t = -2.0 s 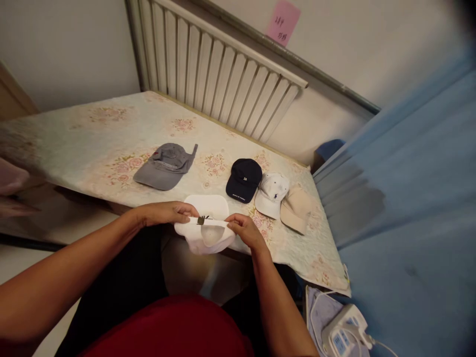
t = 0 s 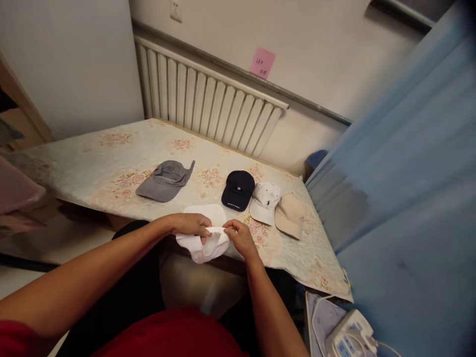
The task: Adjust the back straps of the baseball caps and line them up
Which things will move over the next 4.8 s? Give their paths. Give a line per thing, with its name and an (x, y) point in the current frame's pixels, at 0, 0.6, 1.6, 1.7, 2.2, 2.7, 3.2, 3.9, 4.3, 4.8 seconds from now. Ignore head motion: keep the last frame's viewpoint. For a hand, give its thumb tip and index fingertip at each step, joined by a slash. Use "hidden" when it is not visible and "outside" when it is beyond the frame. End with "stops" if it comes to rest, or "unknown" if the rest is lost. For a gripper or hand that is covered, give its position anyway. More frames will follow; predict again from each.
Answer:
white baseball cap with black CK logo: (203, 234) (210, 234) (239, 192) (240, 192) (236, 204) (238, 202) (237, 205) stops
left hand: (211, 239)/(208, 239) (233, 230)/(225, 234) (231, 183)/(236, 177) (232, 187)/(239, 179) (220, 189)/(231, 185) (219, 191)/(231, 186) (213, 190)/(224, 185) (220, 196)/(227, 189) stops
right hand: (227, 230)/(223, 230) (246, 225)/(246, 223) (231, 225)/(229, 212) (247, 215)/(239, 198) (257, 203)/(246, 193) (268, 205)/(256, 196) (267, 208)/(258, 198) (264, 207)/(256, 198) (258, 204)/(249, 194) (259, 206)/(253, 195)

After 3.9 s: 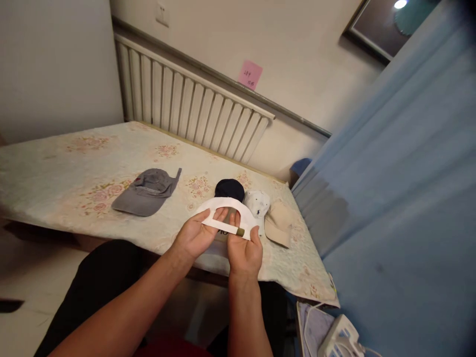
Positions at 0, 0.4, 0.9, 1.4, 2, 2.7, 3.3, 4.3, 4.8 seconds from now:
white baseball cap with black CK logo: (226, 220) (227, 217) (226, 218) (227, 218) (234, 219) (249, 213) (246, 214) (234, 218) (235, 221)
left hand: (210, 211)/(218, 203) (209, 207)/(219, 200) (211, 210)/(218, 203) (213, 208)/(221, 204) (220, 211)/(219, 207) (235, 207)/(237, 203) (233, 205)/(239, 203) (224, 207)/(232, 200) (219, 208)/(228, 199)
right hand: (257, 223)/(249, 212) (251, 220)/(241, 209) (252, 221)/(245, 209) (250, 220)/(243, 211) (254, 222)/(249, 213) (268, 217)/(258, 208) (261, 215)/(251, 206) (251, 220)/(244, 212) (253, 221)/(244, 211)

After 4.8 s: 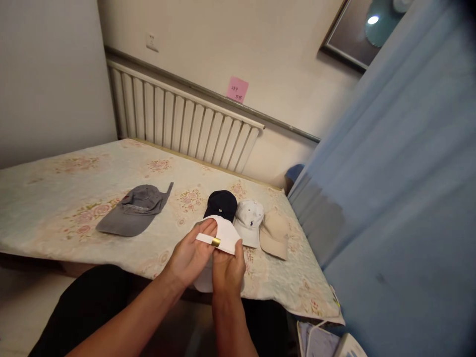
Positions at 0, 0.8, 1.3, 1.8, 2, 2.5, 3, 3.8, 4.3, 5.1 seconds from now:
left hand: (203, 225)/(213, 215) (213, 232)/(220, 227) (218, 239)/(212, 232) (215, 246)/(213, 224) (216, 242)/(214, 223) (217, 241)/(214, 227) (210, 234)/(215, 226) (185, 228)/(200, 225) (196, 235)/(204, 225) (189, 228)/(201, 221)
right hand: (239, 237)/(230, 226) (232, 239)/(229, 228) (225, 240)/(222, 228) (231, 239)/(223, 229) (231, 238)/(224, 229) (223, 241)/(222, 229) (225, 240)/(225, 229) (232, 241)/(227, 229) (235, 242)/(234, 232) (242, 241)/(236, 233)

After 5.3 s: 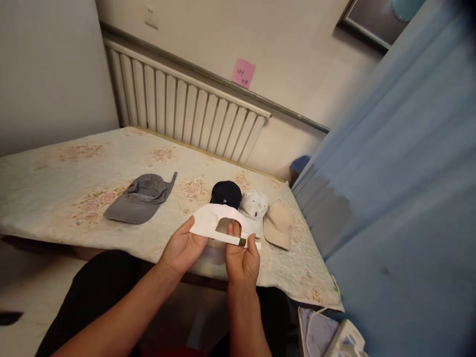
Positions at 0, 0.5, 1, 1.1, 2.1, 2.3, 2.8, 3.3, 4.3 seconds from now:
white baseball cap with black CK logo: (221, 225) (222, 227) (218, 227) (217, 225) (215, 217) (218, 221) (217, 230) (214, 243) (207, 248)
left hand: (193, 216)/(207, 209) (210, 222)/(220, 214) (202, 219)/(215, 211) (198, 217)/(211, 209) (196, 218)/(197, 202) (206, 224)/(208, 208) (166, 215)/(196, 207) (196, 222)/(212, 226) (191, 223)/(209, 228)
right hand: (253, 231)/(246, 224) (231, 231)/(231, 221) (231, 231)/(233, 221) (233, 230)/(236, 220) (240, 230)/(242, 218) (228, 232)/(229, 218) (245, 232)/(236, 222) (242, 236)/(226, 230) (239, 240)/(230, 232)

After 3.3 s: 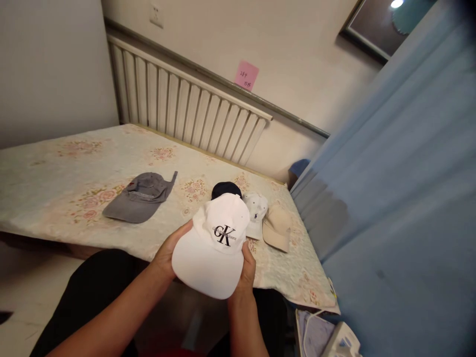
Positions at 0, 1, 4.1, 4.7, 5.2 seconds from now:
white baseball cap with black CK logo: (216, 244) (209, 249) (207, 266) (209, 275) (209, 272)
left hand: (199, 223)/(214, 227) (193, 223)/(211, 229) (204, 241)/(201, 239) (200, 267)/(203, 268) (200, 251)/(203, 254)
right hand: (243, 238)/(228, 231) (241, 241)/(232, 234) (237, 286)/(227, 299) (250, 284)/(243, 283) (249, 280)/(242, 278)

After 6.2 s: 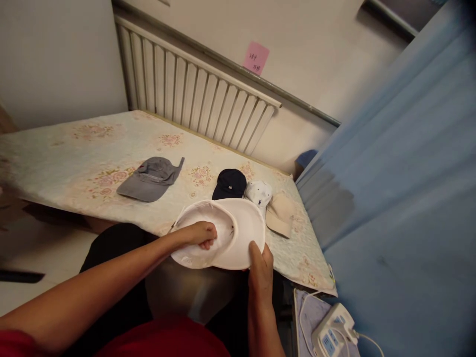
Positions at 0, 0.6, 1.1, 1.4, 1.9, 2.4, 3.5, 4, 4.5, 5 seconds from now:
white baseball cap with black CK logo: (219, 234) (219, 231) (216, 232) (215, 230) (216, 229) (216, 229) (216, 227) (218, 221) (215, 214) (219, 231)
left hand: (215, 236)/(215, 241) (208, 231)/(204, 231) (202, 227)/(199, 224) (199, 240)/(196, 238) (198, 234)/(197, 230) (212, 227)/(212, 225) (224, 233)/(225, 236) (204, 190)/(219, 197) (206, 203)/(212, 194) (207, 209)/(216, 210)
right hand: (254, 241)/(247, 236) (253, 236)/(248, 231) (245, 235)/(241, 235) (245, 233)/(241, 231) (245, 233)/(241, 233) (245, 233)/(241, 232) (244, 232)/(240, 231) (236, 240)/(231, 229) (230, 253)/(234, 239) (239, 256)/(235, 241)

